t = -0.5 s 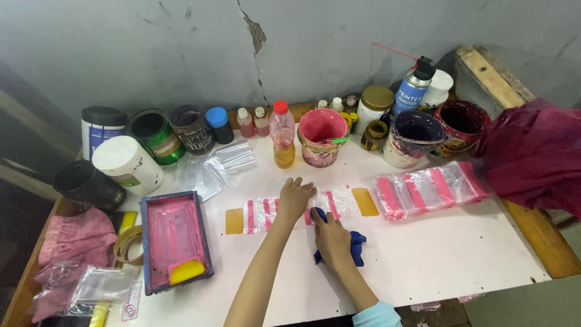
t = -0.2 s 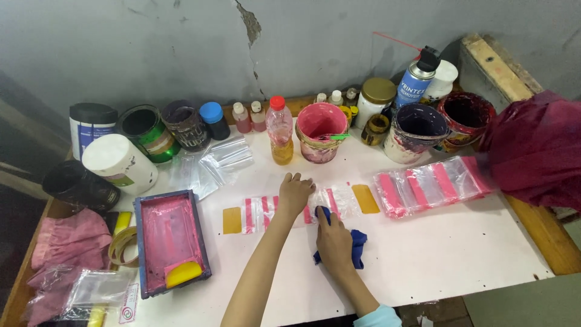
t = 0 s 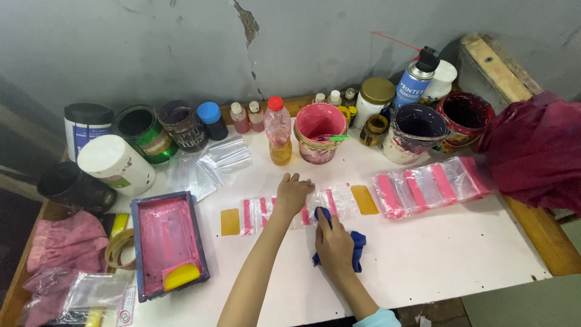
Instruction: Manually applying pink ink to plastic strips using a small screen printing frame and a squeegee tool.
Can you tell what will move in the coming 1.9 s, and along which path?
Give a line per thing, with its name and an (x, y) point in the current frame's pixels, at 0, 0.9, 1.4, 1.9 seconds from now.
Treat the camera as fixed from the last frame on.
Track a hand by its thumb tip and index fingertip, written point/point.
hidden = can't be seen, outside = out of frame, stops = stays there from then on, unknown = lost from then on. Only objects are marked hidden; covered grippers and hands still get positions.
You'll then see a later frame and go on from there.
right hand: (321, 226)/(320, 211) (317, 225)/(315, 211) (322, 229)/(310, 215) (330, 234)/(311, 216)

